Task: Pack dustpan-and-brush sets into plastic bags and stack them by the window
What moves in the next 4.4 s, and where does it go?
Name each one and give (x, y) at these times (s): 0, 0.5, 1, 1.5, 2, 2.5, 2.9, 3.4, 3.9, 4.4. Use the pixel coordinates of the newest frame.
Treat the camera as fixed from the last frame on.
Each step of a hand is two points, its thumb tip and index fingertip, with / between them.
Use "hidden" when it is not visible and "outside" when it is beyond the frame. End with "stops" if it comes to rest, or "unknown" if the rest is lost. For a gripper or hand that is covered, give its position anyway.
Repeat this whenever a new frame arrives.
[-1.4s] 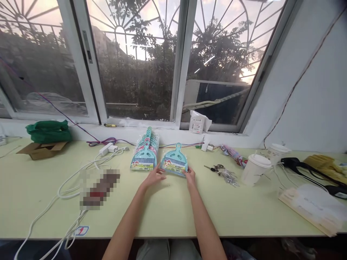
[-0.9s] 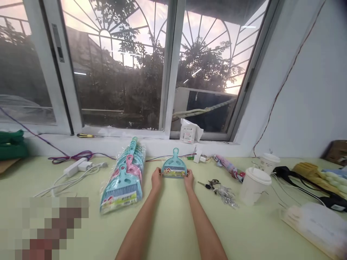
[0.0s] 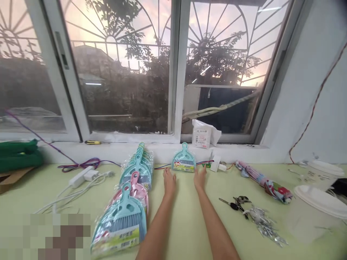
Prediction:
light blue dustpan: (121, 220) (125, 211) (137, 220) (194, 223) (190, 222) (187, 216) (188, 218) (192, 217) stops
small blue hand brush: (123, 220) (110, 231) (119, 247) (190, 246) (187, 239) (185, 221) (186, 225) (186, 225) (186, 229) (188, 228)
colourful paper label: (117, 241) outside outside outside outside (184, 244) (186, 248) (186, 249) (188, 254) (190, 254)
clear plastic bag: (119, 227) (124, 217) (136, 228) (194, 236) (190, 235) (187, 225) (187, 228) (188, 228) (188, 233) (189, 233)
bagged pink dustpan-and-brush set: (134, 192) (134, 192) (134, 192) (139, 217) (136, 184) (140, 167) (141, 169) (138, 174) stops
stack of bagged teal dustpan sets: (138, 168) (138, 168) (138, 168) (138, 168) (138, 168) (141, 154) (141, 157) (138, 160) stops
left hand: (174, 176)/(172, 168) (98, 223)/(95, 210) (105, 234)/(112, 220) (128, 226)/(122, 214) (128, 196)/(118, 194) (135, 176)/(127, 174) (138, 172)/(124, 166) (136, 177)/(121, 172) (133, 178)/(139, 165) (141, 185)/(146, 181)
right hand: (197, 168)/(204, 165) (140, 218)/(143, 220) (148, 239)/(151, 235) (209, 246)/(208, 230) (206, 239)/(205, 224) (202, 225)/(202, 216) (203, 226)/(203, 218) (204, 231)/(206, 220) (205, 231)/(207, 219) (205, 229)/(207, 217)

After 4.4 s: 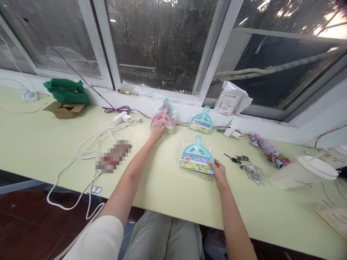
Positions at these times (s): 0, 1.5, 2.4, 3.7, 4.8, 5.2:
light blue dustpan: (197, 156) (185, 145) (193, 146) (179, 151) (184, 154) (181, 139)
small blue hand brush: (197, 156) (185, 145) (193, 146) (179, 153) (184, 156) (194, 154)
colourful paper label: (196, 167) (189, 156) (196, 155) (245, 155) stops
clear plastic bag: (197, 160) (184, 146) (93, 126) stops
left hand: (164, 129)/(167, 128) (175, 147)/(176, 144) (157, 140)/(160, 140) (173, 147)/(174, 143) (178, 152)/(181, 144) (173, 143)/(173, 136)
right hand: (207, 161)/(210, 157) (190, 154)/(191, 153) (196, 155)/(199, 152) (184, 151)/(186, 148) (190, 147)/(191, 149) (199, 145)/(200, 147)

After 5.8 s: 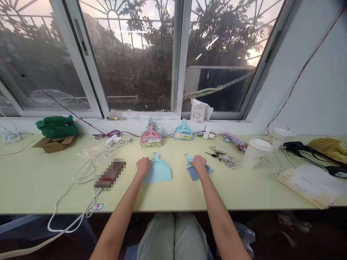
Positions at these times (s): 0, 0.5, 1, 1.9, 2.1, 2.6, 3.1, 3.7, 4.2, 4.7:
light blue dustpan: (158, 170) (184, 169) (183, 167) (164, 155) (166, 154) (166, 155) (167, 157) (167, 157) (169, 154) (171, 155)
small blue hand brush: (196, 168) (185, 165) (184, 164) (165, 156) (167, 156) (167, 157) (167, 158) (167, 157) (169, 154) (171, 155)
colourful paper label: (218, 150) (218, 150) (218, 150) (211, 145) (210, 146) (197, 153) (169, 154) (169, 160) (171, 156) (173, 159)
left hand: (150, 162)/(148, 162) (175, 165)/(175, 169) (171, 163)/(174, 163) (162, 152)/(160, 152) (162, 152)/(160, 152) (163, 155)/(161, 153) (163, 152)/(166, 154) (167, 160)/(165, 154) (168, 158)/(166, 153) (166, 156)/(166, 154)
right hand: (191, 163)/(195, 160) (180, 162)/(179, 160) (177, 164)/(177, 162) (211, 148)/(213, 146) (215, 148)/(214, 148) (204, 152)/(202, 153) (177, 155)/(174, 152) (179, 160)/(177, 151) (194, 150)/(197, 144) (173, 162)/(176, 160)

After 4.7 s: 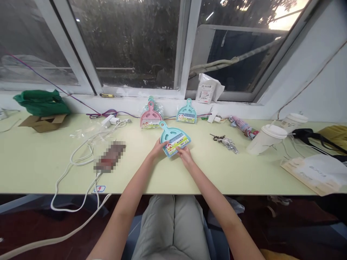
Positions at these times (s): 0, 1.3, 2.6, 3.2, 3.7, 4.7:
light blue dustpan: (174, 139) (182, 139) (177, 139) (177, 138) (182, 138) (175, 138)
small blue hand brush: (174, 139) (182, 139) (177, 139) (177, 138) (182, 138) (175, 138)
colourful paper label: (177, 144) (185, 143) (180, 144) (181, 143) (185, 143) (177, 141)
clear plastic bag: (87, 133) (155, 142) hidden (170, 130) (180, 135) (176, 141)
left hand: (169, 140)/(169, 137) (152, 147)/(151, 144) unknown
right hand: (176, 147)/(179, 144) (183, 145)/(186, 142) (178, 145)/(180, 143) (180, 145)/(182, 143) (183, 144)/(188, 140) (190, 143)/(188, 141)

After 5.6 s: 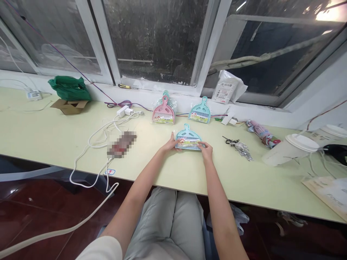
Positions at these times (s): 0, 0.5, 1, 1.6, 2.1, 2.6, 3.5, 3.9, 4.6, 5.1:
light blue dustpan: (188, 139) (192, 136) (196, 128) (200, 109) stops
small blue hand brush: (188, 139) (192, 136) (196, 128) (200, 109) stops
colourful paper label: (189, 144) (192, 141) (194, 135) (199, 114) stops
clear plastic bag: (188, 140) (192, 138) (196, 129) (199, 110) stops
bagged pink dustpan-and-brush set: (164, 112) (164, 112) (164, 112) (164, 112) (164, 112) (164, 112) (189, 132) (195, 136) stops
stack of bagged teal dustpan sets: (165, 100) (165, 100) (165, 100) (165, 100) (165, 100) (165, 100) (165, 100) (163, 118) (160, 112) (158, 107)
left hand: (183, 140)/(181, 135) (184, 141)/(185, 140) (185, 136)/(185, 129) (191, 114)/(189, 110) (191, 118)/(187, 111) (159, 118)/(154, 113) (187, 133)/(184, 127) (177, 136)/(176, 131) (165, 124)/(165, 116) (161, 118)/(160, 107)
right hand: (198, 144)/(199, 141) (200, 143)/(203, 140) (203, 136)/(207, 130) (206, 115)/(211, 110) (206, 115)/(214, 111) (197, 137)/(196, 131) (196, 139)/(194, 143) (200, 140)/(202, 140) (200, 138)/(202, 138) (199, 136)/(200, 137)

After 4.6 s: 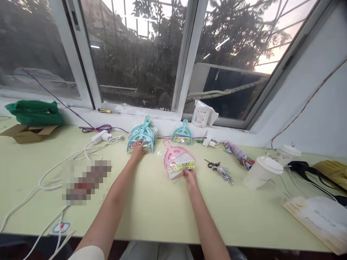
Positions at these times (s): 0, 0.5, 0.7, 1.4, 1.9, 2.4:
stack of bagged teal dustpan sets: (142, 137) (141, 132) (144, 132) stops
left hand: (146, 151)/(147, 142) (143, 144)/(142, 133) (146, 142)/(146, 132) (144, 141)/(144, 135) (136, 143)/(142, 140) (142, 143)/(142, 139)

